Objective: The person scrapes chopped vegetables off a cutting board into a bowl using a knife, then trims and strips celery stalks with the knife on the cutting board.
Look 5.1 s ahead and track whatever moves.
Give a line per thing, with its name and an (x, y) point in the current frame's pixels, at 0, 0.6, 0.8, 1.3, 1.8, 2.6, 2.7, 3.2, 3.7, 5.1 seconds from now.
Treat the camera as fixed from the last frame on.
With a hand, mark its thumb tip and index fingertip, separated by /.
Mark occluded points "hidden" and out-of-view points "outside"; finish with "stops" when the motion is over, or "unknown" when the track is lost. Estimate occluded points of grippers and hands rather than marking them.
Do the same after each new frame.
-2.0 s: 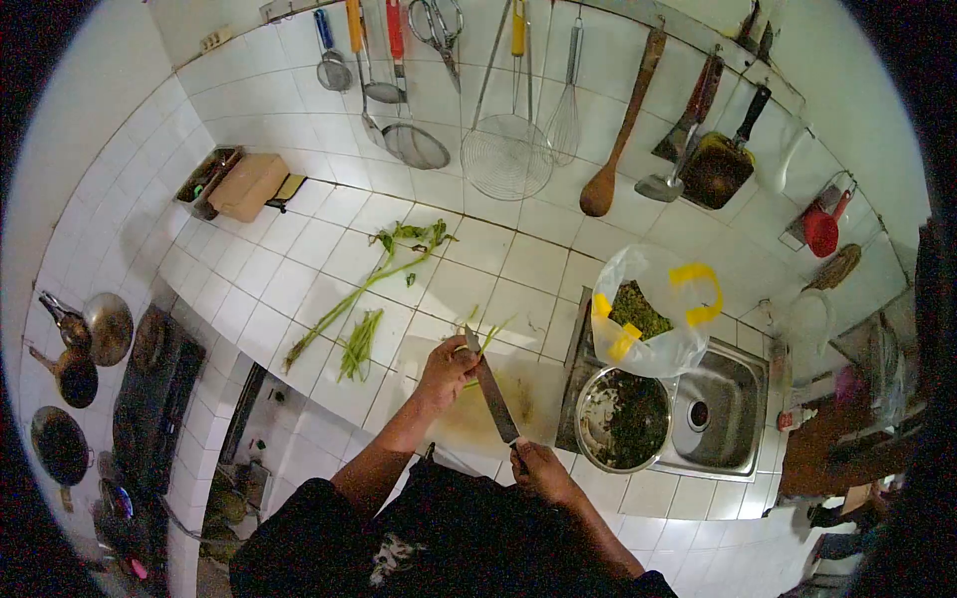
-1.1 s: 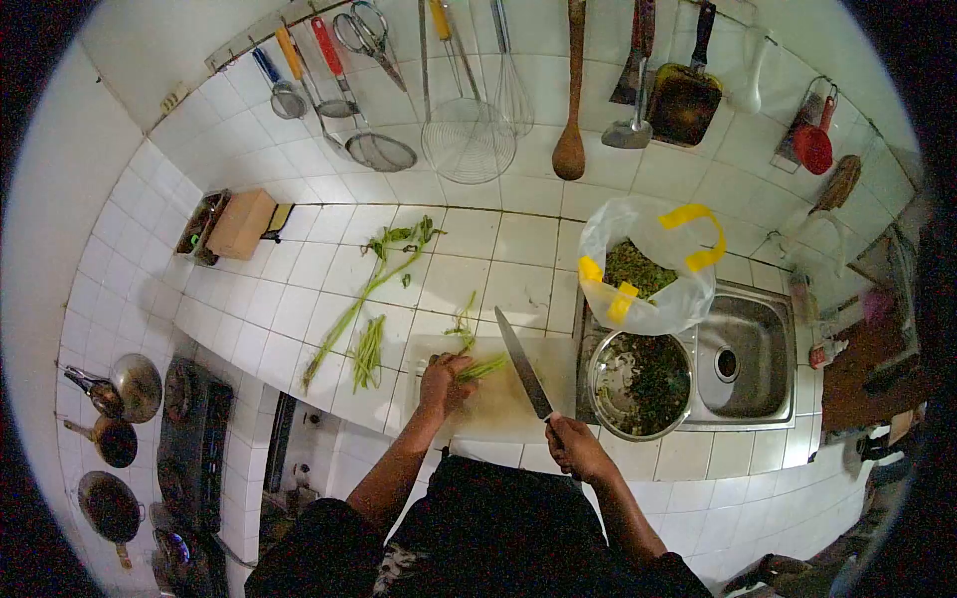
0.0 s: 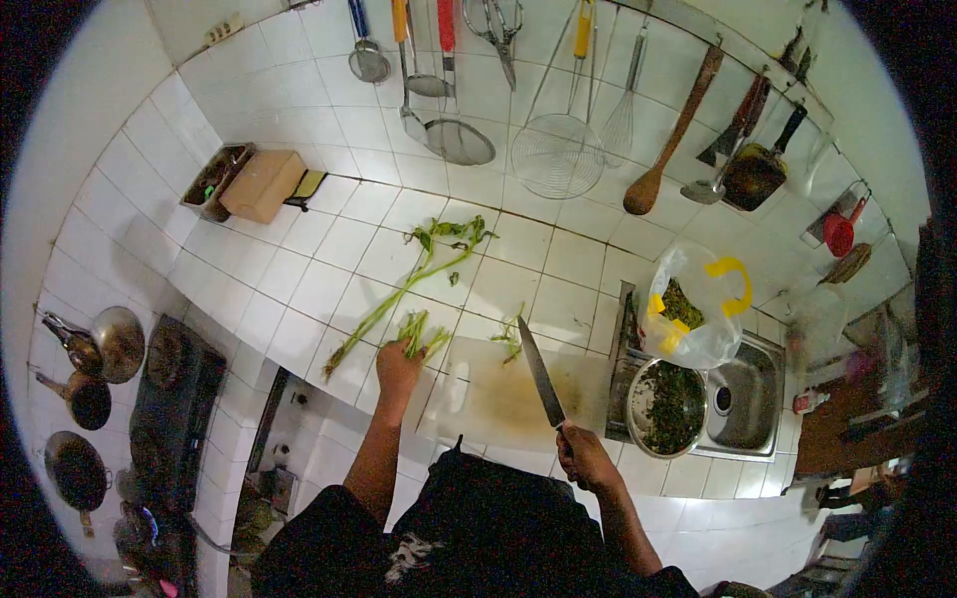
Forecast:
large kitchen knife: (544, 383) (536, 381) (545, 377) (556, 382) (553, 389) (532, 398) (532, 399) (548, 396) (540, 415) (547, 416)
small leafy celery sprig: (510, 338) (510, 338) (510, 338) (517, 332) (505, 368) (510, 361) (511, 365) (513, 376) (512, 377) (516, 368)
left hand: (424, 351)/(410, 342) (437, 360)/(420, 329) (435, 358)/(416, 322) (524, 329)/(516, 317) (512, 369)/(510, 364) (504, 367)/(504, 362) (503, 374)/(505, 368) (503, 385)/(506, 375) (504, 386)/(505, 380) (511, 377)/(512, 371)
right hand: (565, 426)/(563, 446) (546, 424)/(541, 445) (551, 423)/(547, 445) (564, 418)/(557, 441) (562, 427)/(556, 446) (541, 432)/(538, 445) (541, 431)/(539, 443) (560, 427)/(561, 439) (561, 434)/(561, 445) (566, 444)/(561, 456)

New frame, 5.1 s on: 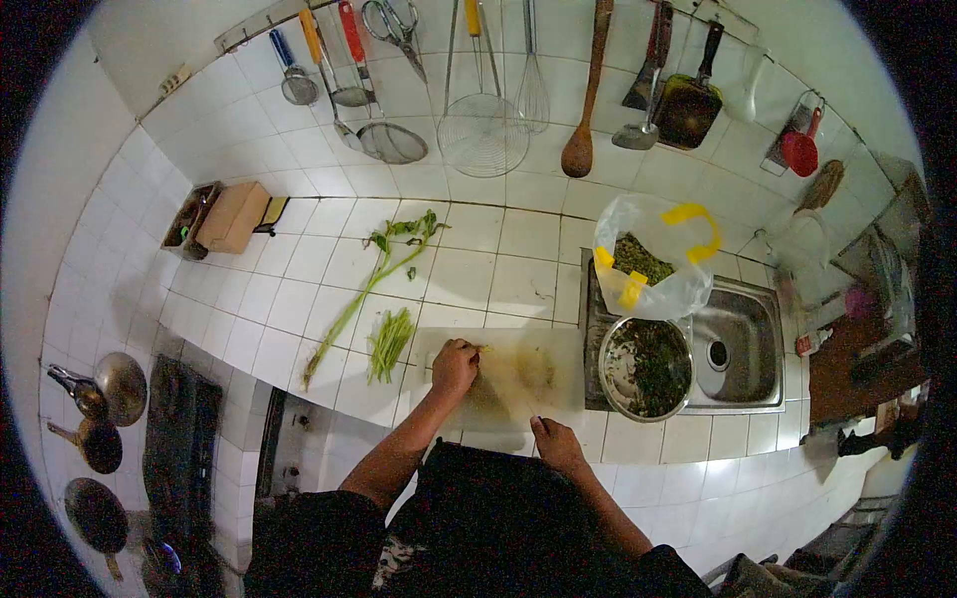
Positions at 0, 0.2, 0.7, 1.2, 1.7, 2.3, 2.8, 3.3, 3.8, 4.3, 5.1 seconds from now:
large kitchen knife: (513, 392) (517, 398) (511, 399) (511, 401) (526, 411) (512, 404) (505, 390) (509, 398) (499, 395) (505, 402) (511, 401)
small leafy celery sprig: (481, 350) (493, 363) (492, 364) (483, 360) (497, 366) stops
left hand: (475, 358)/(475, 353) (486, 371)/(486, 366) (484, 366)/(485, 360) (475, 364)/(476, 357) (491, 371)/(490, 365) (490, 365)/(489, 358) stops
right hand: (535, 417)/(536, 432) (534, 423)/(538, 436) (526, 425)/(530, 437) (525, 430)/(530, 440) (535, 444)/(535, 457) (518, 434)/(523, 443) (512, 412)/(517, 428) (518, 427)/(522, 446) (506, 419)/(510, 438) (513, 429)/(517, 445) (516, 429)/(519, 448)

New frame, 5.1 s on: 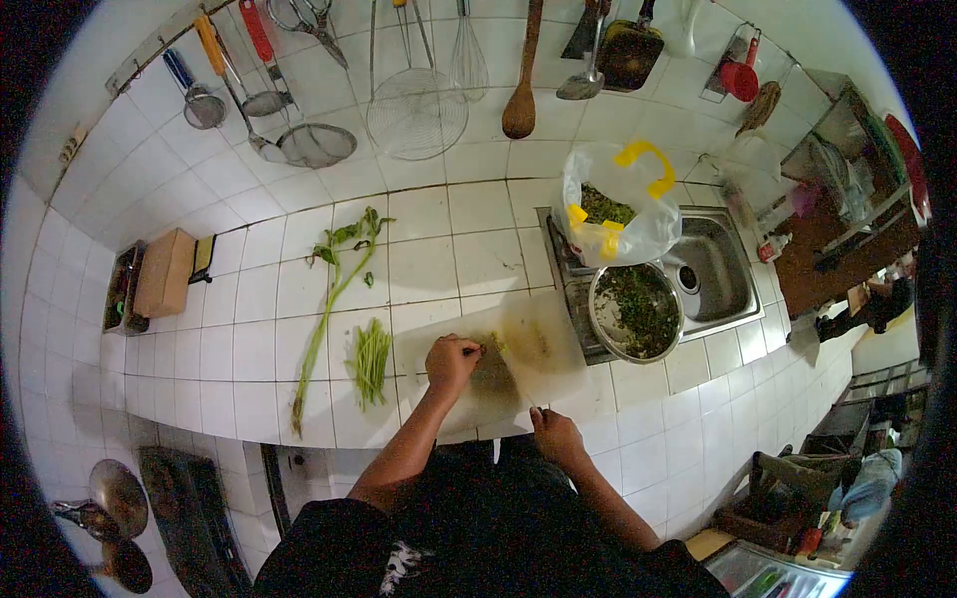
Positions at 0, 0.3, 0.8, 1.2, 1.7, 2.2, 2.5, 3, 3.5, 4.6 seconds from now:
large kitchen knife: (517, 383) (508, 389) (511, 384) (505, 382) (531, 378) (537, 375) (545, 365) (529, 378) (528, 375) (527, 390)
left hand: (476, 354)/(473, 349) (472, 356)/(471, 349) (471, 356)/(468, 350) (470, 361)/(468, 352) (472, 360)/(471, 354) (487, 351)/(484, 343) (489, 350)/(486, 345) (493, 349)/(491, 343) (495, 354)/(495, 347) (489, 361)/(486, 354)
right hand: (533, 409)/(540, 425) (528, 413)/(533, 429) (530, 406)/(537, 420) (524, 405)/(532, 418) (547, 400)/(551, 415) (549, 401)/(553, 415) (557, 393)/(559, 410) (548, 397)/(554, 411) (550, 393)/(553, 403) (547, 415)/(552, 425)

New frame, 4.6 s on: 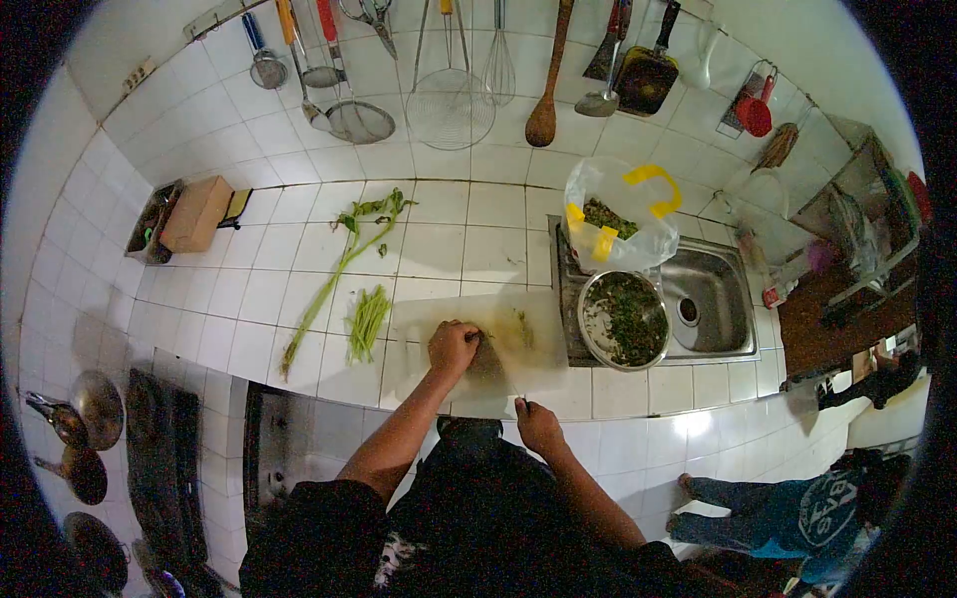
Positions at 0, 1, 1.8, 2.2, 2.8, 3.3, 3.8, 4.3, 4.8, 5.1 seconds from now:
right hand: (519, 400)/(524, 415) (533, 394)/(536, 407) (524, 386)/(530, 403) (538, 399)/(541, 414) (520, 390)/(526, 407) (524, 399)/(529, 415) (537, 391)/(539, 405) (524, 390)/(530, 406) (528, 391)/(533, 403) (536, 381)/(538, 403)

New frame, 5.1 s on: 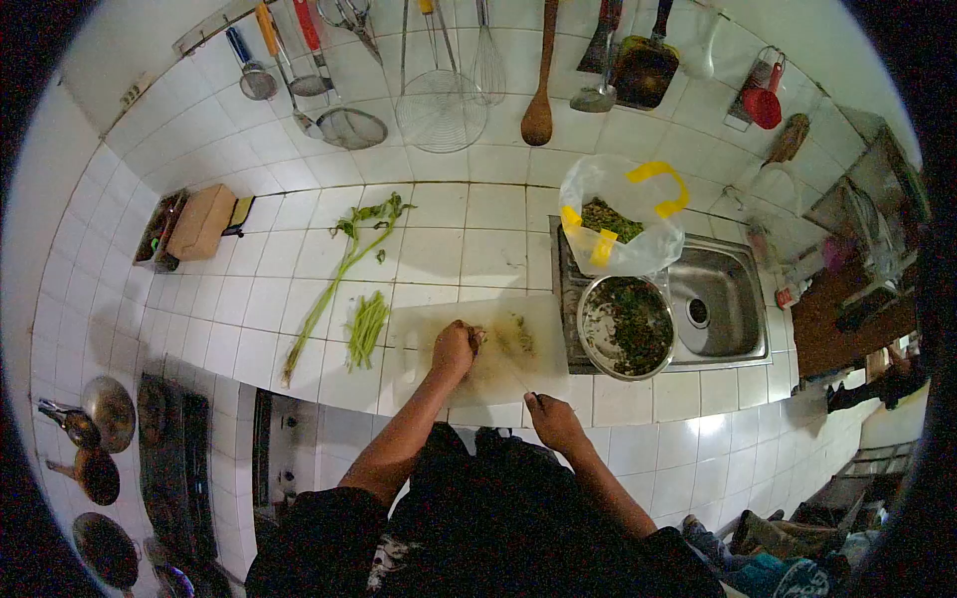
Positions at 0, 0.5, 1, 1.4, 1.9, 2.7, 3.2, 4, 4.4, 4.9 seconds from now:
left hand: (478, 336)/(474, 332) (481, 344)/(481, 337) (477, 345)/(474, 337) (467, 328)/(465, 324) (485, 332)/(483, 327) (479, 344)/(480, 337) (474, 343)/(475, 336) (486, 337)/(481, 334) (491, 339)/(485, 335) (500, 339)/(493, 336)
right hand: (530, 393)/(534, 413) (535, 396)/(541, 413) (519, 388)/(528, 406) (526, 398)/(532, 410) (547, 393)/(549, 401) (532, 401)/(535, 417) (513, 393)/(520, 411) (527, 407)/(531, 424) stops

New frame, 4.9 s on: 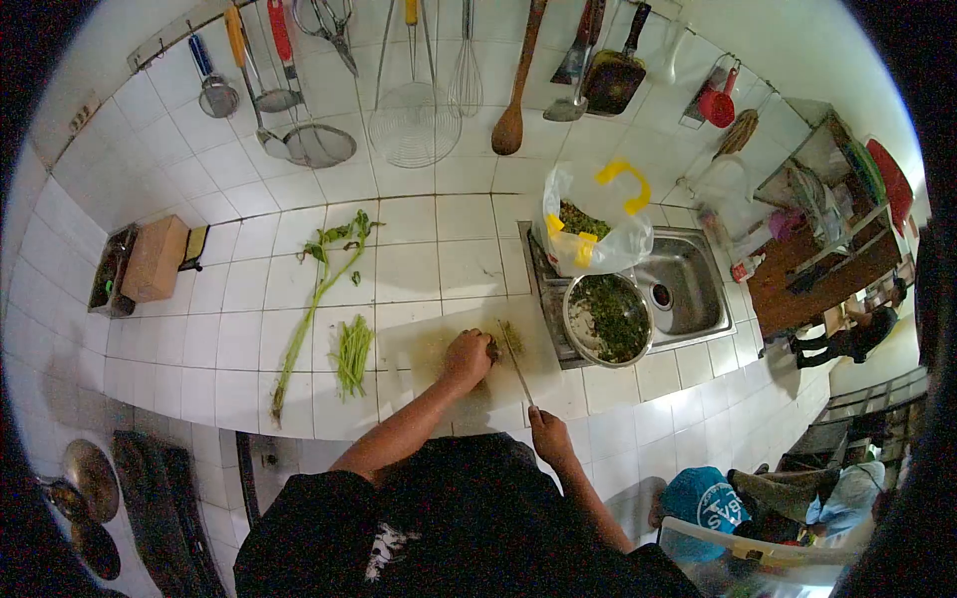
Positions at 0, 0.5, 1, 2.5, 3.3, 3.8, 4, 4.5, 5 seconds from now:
large kitchen knife: (520, 377) (515, 379) (515, 379) (516, 376) (508, 383) (510, 384) (500, 381) (518, 380) (581, 380)
small leafy celery sprig: (493, 350) (495, 346) (492, 346) (493, 344) (512, 342) (512, 342) (512, 342) (522, 340) (534, 338)
left hand: (494, 347)/(486, 346) (486, 348)/(489, 340) (486, 349)/(484, 341) (483, 350)/(480, 345) (481, 343)/(476, 339) (409, 378)/(402, 365) (402, 385)/(390, 361) (401, 368)/(393, 350) (386, 376)/(387, 359)
right hand: (532, 407)/(533, 422) (532, 409)/(534, 423) (535, 403)/(538, 426) (532, 398)/(536, 417) (521, 410)/(523, 426) (528, 405)/(532, 418) (516, 404)/(520, 421) (536, 404)/(534, 420) (590, 407)/(579, 418)

